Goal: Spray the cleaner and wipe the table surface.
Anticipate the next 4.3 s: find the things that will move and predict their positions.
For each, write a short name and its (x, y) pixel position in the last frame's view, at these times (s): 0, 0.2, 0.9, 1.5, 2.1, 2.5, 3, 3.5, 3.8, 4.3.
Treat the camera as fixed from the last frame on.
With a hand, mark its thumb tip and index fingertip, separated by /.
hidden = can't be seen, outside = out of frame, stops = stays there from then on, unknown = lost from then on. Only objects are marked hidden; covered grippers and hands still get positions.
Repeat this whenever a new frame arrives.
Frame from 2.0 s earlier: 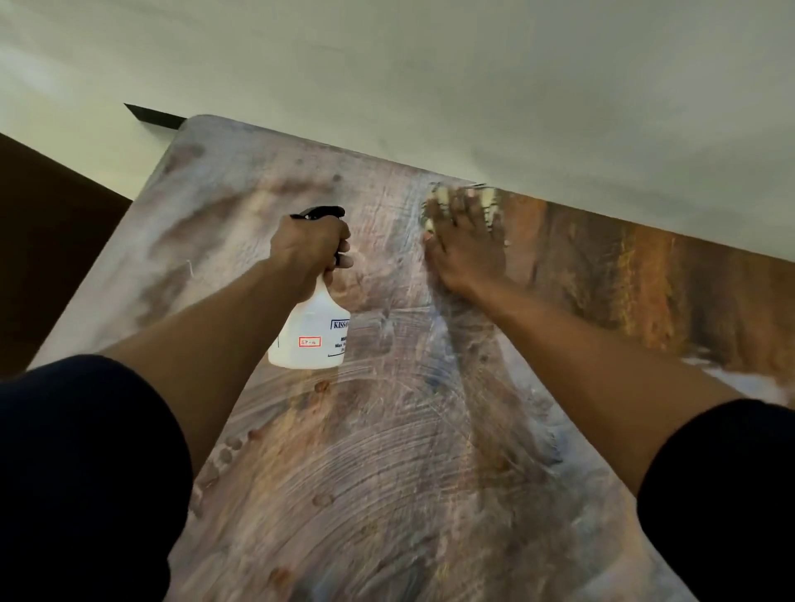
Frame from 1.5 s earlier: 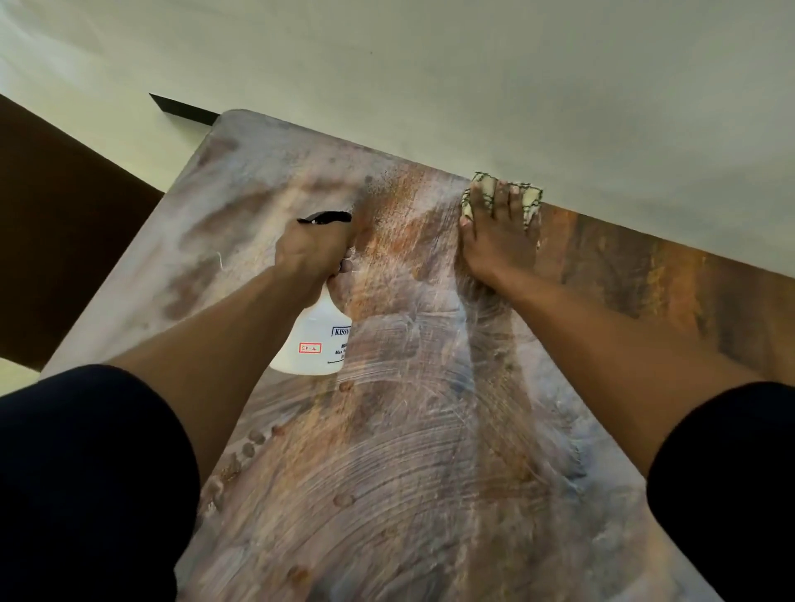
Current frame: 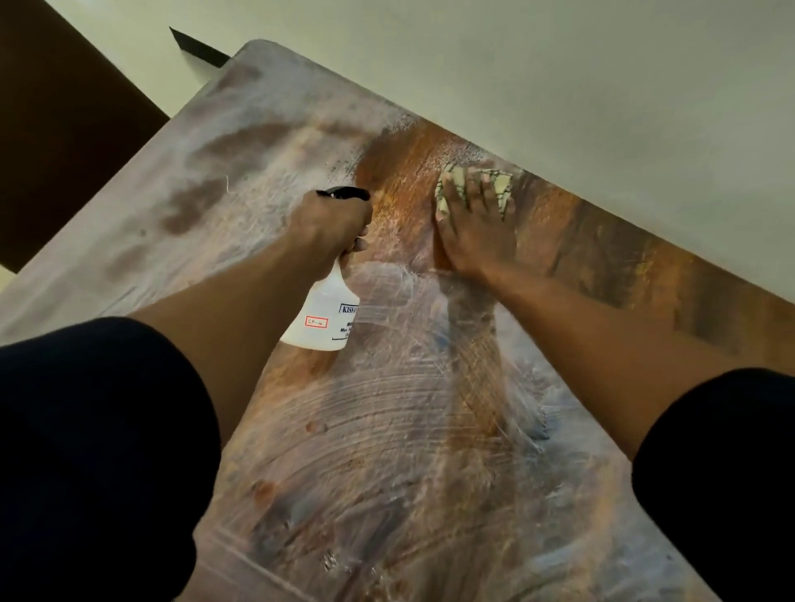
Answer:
white spray bottle with black trigger: (328, 299) (323, 273) (336, 253) (312, 246) (271, 243) (247, 232) (219, 232) (167, 228) (166, 229) (144, 233)
folded beige checkered cloth: (476, 190) (481, 192) (547, 183) (528, 180) (452, 159) (349, 152) (399, 127) (295, 127) (318, 110) (287, 105)
left hand: (361, 216)/(368, 214) (357, 185)/(362, 191) (380, 180)/(386, 177) (358, 167)/(359, 175) (314, 165)/(320, 148) (280, 147)/(288, 132) (248, 150)/(255, 143) (197, 143)/(199, 134) (192, 145)/(190, 129) (178, 153)/(178, 157)
right hand: (440, 214)/(449, 178) (457, 216)/(462, 180) (511, 182)/(539, 160) (493, 175)/(524, 154) (415, 173)/(437, 142) (321, 182)/(328, 146) (362, 140)/(380, 110) (277, 155)/(273, 116) (288, 134)/(294, 96) (261, 131)/(263, 93)

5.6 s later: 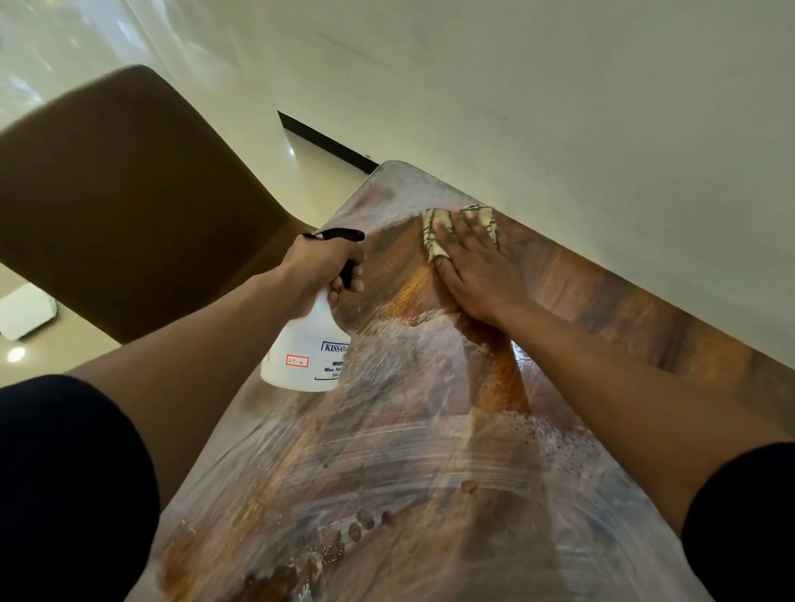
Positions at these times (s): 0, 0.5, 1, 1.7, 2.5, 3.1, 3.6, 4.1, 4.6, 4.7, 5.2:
white spray bottle with black trigger: (313, 339) (266, 335) (245, 338) (277, 332) (289, 305) (283, 323) (286, 331) (281, 334) (297, 340) (307, 340) (323, 362)
folded beige checkered cloth: (461, 231) (353, 240) (315, 244) (383, 233) (439, 183) (420, 177) (472, 216) (401, 179) (471, 216) (518, 232) (490, 225)
left hand: (360, 261)/(358, 268) (309, 260)/(311, 262) (282, 262)/(283, 266) (319, 259)/(320, 260) (323, 233)/(323, 235) (314, 252)/(315, 254) (318, 257)/(318, 262) (323, 258)/(326, 255) (338, 266)/(341, 272) (350, 264)/(352, 270) (369, 283)/(372, 289)
right hand: (441, 254)/(442, 218) (339, 268)/(326, 237) (290, 288)/(278, 262) (374, 261)/(363, 226) (408, 197)/(420, 165) (391, 186)/(407, 158) (435, 220)/(469, 198) (369, 191)/(379, 161) (439, 229)/(460, 197) (481, 238)/(513, 211) (457, 236)/(472, 203)

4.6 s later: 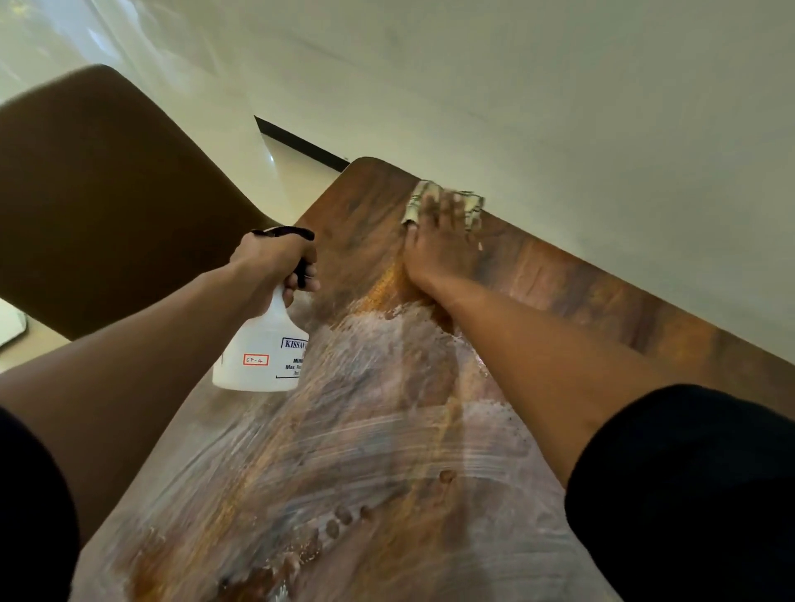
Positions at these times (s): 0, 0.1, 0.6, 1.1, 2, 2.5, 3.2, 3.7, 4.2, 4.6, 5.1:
white spray bottle with black trigger: (270, 338) (280, 336) (296, 358) (383, 391) (245, 465) (210, 441) (172, 442) (146, 499) (130, 593) outside outside
folded beige checkered cloth: (443, 209) (490, 223) (463, 216) (612, 297) (497, 263) (329, 277) (260, 272) (285, 268) (328, 272) (195, 425) (344, 330)
left hand: (310, 261)/(313, 267) (322, 258)/(324, 264) (341, 277)/(344, 282) (433, 305)/(441, 295) (273, 361)/(277, 365) (236, 337)/(242, 348) (199, 337)/(202, 347) (177, 380)/(180, 392) (162, 456)/(163, 464) (133, 485)/(132, 474) (158, 524)/(171, 525)
right hand: (412, 222)/(432, 190) (455, 230)/(484, 203) (430, 228)/(444, 196) (572, 300)/(607, 275) (462, 277)/(483, 244) (318, 309)/(310, 267) (252, 305)/(236, 266) (270, 300)/(263, 255) (302, 298)/(307, 254) (195, 479)/(177, 428) (316, 362)/(318, 312)

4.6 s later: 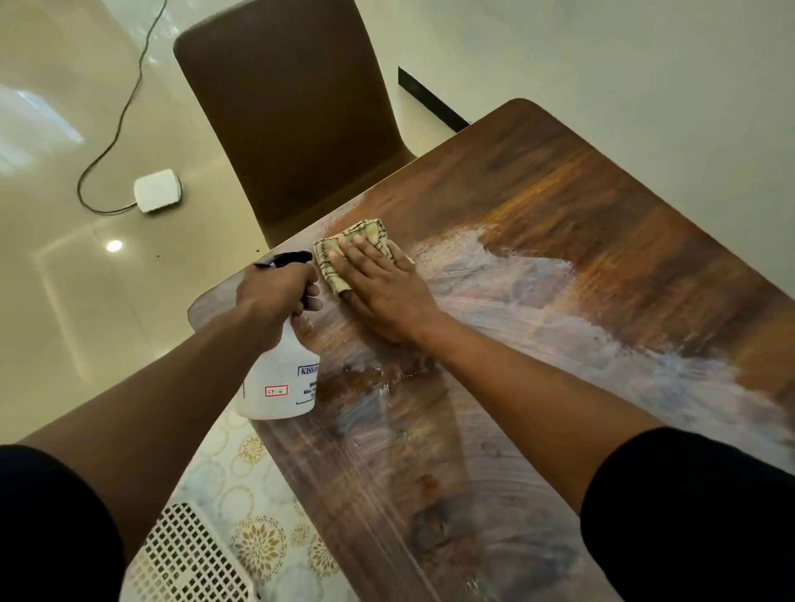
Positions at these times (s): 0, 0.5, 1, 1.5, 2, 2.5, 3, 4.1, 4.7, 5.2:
white spray bottle with black trigger: (282, 365) (294, 393) (285, 386) (240, 376) (206, 378) (198, 387) (173, 428) (141, 518) (161, 568) (174, 578)
folded beige checkered cloth: (354, 253) (479, 222) (435, 234) (321, 266) (336, 227) (366, 199) (275, 275) (204, 302) (336, 302) (316, 357)
left hand: (310, 275)/(313, 266) (326, 301)/(330, 307) (316, 296)/(319, 295) (273, 293)/(278, 297) (237, 296)/(239, 297) (232, 305)/(233, 312) (207, 333)/(211, 315) (160, 402)/(167, 403) (188, 433)/(182, 404) (197, 445)/(205, 419)
right hand: (347, 289)/(338, 254) (449, 241)/(461, 204) (416, 254)/(419, 216) (313, 305)/(299, 266) (312, 251)/(317, 213) (341, 215)/(351, 182) (277, 303)/(261, 263) (197, 336)/(175, 294) (314, 331)/(318, 286) (305, 390)/(299, 340)

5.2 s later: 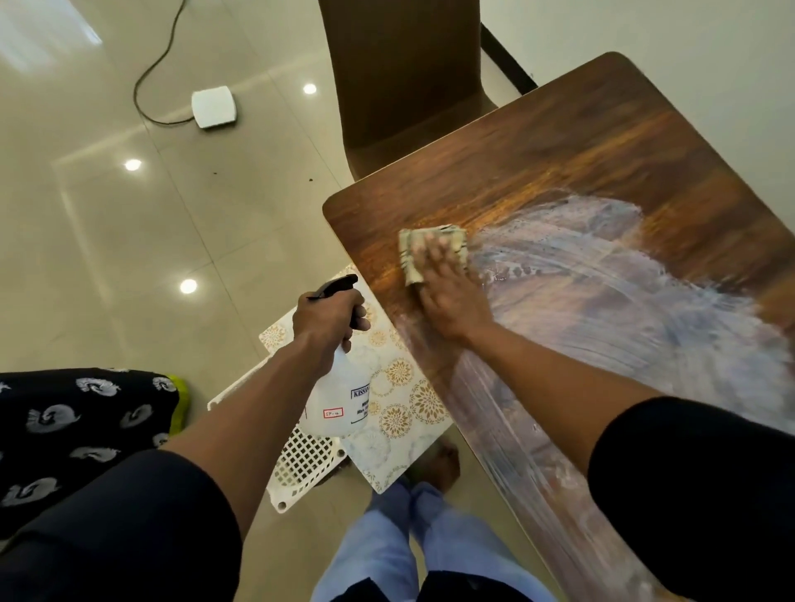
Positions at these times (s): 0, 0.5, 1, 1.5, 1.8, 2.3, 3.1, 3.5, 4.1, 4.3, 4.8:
white spray bottle with black trigger: (339, 387) (354, 412) (349, 411) (334, 433) (320, 424) (373, 480) (428, 577) (429, 577) (409, 543) (383, 529) (386, 532)
folded beige checkered cloth: (434, 253) (408, 315) (399, 292) (415, 316) (387, 275) (486, 414) (607, 558) (565, 551) (557, 536) (506, 462) (539, 521)
left hand: (355, 301)/(358, 284) (372, 325)/(380, 326) (372, 325)/(380, 337) (368, 346)/(374, 343) (350, 336)/(355, 325) (412, 394)/(415, 408) (491, 493)/(495, 509) (506, 512)/(513, 519) (488, 490)/(491, 495) (462, 472)/(461, 482) (474, 495)/(482, 488)
right hand: (422, 278)/(421, 238) (404, 354)/(395, 312) (390, 331)/(386, 289) (405, 354)/(403, 312) (372, 308)/(371, 265) (468, 451)/(477, 407) (567, 587)/(598, 543) (535, 588)/(557, 541) (517, 557)/(553, 523) (476, 491)/(497, 449) (504, 542)/(538, 510)

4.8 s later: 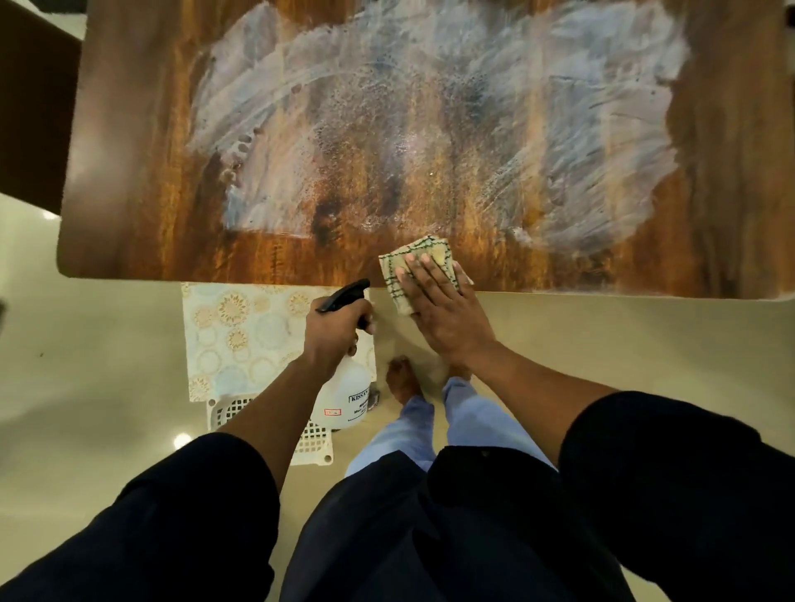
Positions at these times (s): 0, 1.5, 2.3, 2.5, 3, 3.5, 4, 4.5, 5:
white spray bottle with black trigger: (340, 387) (560, 330) (583, 319) (566, 313) (526, 308) (472, 286) (444, 282) (411, 281) (377, 268)
folded beige checkered cloth: (417, 272) (754, 275) (672, 277) (665, 276) (735, 270) (694, 218) (518, 224) (566, 191) (482, 186)
left hand: (364, 306)/(368, 297) (613, 268)/(613, 277) (637, 258)/(637, 270) (620, 254)/(622, 263) (585, 257)/(586, 262) (527, 225)/(531, 228) (482, 216)/(489, 225) (448, 210)/(450, 222) (416, 197)/(418, 205)
right hand: (417, 307)/(408, 266) (712, 287)/(746, 266) (626, 298)/(665, 269) (633, 301)/(657, 266) (692, 283)/(722, 261) (657, 236)/(685, 205) (499, 259)/(500, 217) (527, 212)/(551, 175) (466, 221)/(464, 178)

